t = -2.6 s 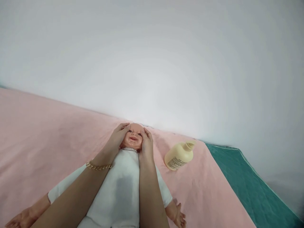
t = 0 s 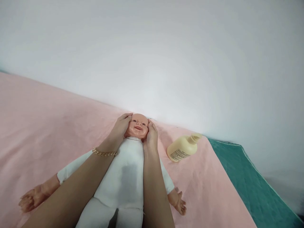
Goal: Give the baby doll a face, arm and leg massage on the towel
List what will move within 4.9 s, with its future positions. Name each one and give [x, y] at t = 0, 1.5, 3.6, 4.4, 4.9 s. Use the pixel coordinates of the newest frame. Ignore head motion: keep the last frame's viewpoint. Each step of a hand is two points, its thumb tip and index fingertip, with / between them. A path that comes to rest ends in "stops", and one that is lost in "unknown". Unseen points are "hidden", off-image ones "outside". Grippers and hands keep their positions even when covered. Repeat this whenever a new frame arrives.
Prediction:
right hand: [148, 122]/[147, 119] [144, 119]/[147, 119] [148, 123]/[147, 119] [137, 134]/[150, 124] [143, 132]/[150, 123]

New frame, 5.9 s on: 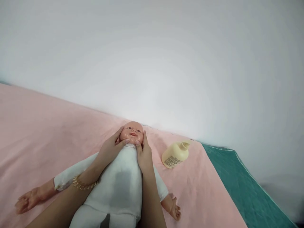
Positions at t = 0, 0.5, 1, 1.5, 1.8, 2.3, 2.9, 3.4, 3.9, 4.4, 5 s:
left hand: [128, 138]/[123, 126] [124, 134]/[122, 126] [130, 138]/[125, 127] [125, 134]/[124, 126] [124, 132]/[124, 126] [128, 139]/[125, 127] [122, 131]/[124, 127] [128, 138]/[125, 126] [125, 133]/[123, 126] [128, 135]/[124, 126] [127, 135]/[124, 126]
right hand: [137, 139]/[145, 129] [144, 135]/[144, 130] [132, 138]/[144, 130] [142, 136]/[144, 131] [140, 135]/[144, 131] [134, 139]/[144, 130] [143, 135]/[144, 131] [133, 138]/[144, 131] [142, 136]/[144, 132] [133, 137]/[145, 131] [137, 138]/[145, 131]

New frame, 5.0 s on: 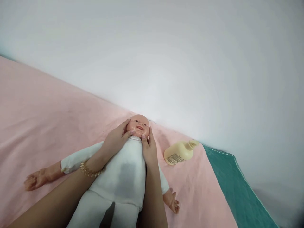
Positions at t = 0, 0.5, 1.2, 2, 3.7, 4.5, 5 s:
left hand: [133, 128]/[130, 119] [132, 126]/[130, 119] [132, 129]/[130, 118] [130, 125]/[130, 119] [204, 139]/[193, 153] [123, 157]/[133, 123] [125, 158]/[135, 139]

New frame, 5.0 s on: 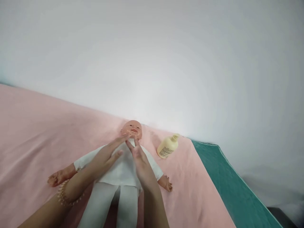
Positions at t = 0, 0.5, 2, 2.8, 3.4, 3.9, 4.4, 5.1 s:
left hand: [125, 149]/[131, 137] [113, 140]/[119, 140] [124, 152]/[124, 140] [112, 146]/[117, 140] unknown
right hand: [134, 142]/[133, 133] [111, 161]/[116, 145] [137, 161]/[136, 148] [117, 167]/[119, 149] [134, 170]/[140, 147] [133, 174]/[140, 147] [134, 173]/[140, 148] [117, 166]/[124, 146]

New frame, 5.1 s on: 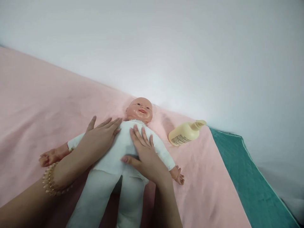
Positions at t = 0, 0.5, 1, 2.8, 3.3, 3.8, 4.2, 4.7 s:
baby doll in white suit: [127, 151] [127, 151] [127, 151] [127, 150] [128, 151] [130, 148] [126, 158] [128, 155]
left hand: [114, 128]/[121, 120] [129, 142]/[136, 137] [135, 169]/[144, 152] [94, 146]/[106, 120] [63, 150]/[56, 149] unknown
right hand: [120, 154]/[130, 129] [139, 165]/[152, 132] [142, 170]/[151, 132] [133, 154]/[148, 130] [172, 177]/[171, 165] [182, 173]/[179, 160] [187, 156]/[191, 142] [135, 173]/[138, 161]

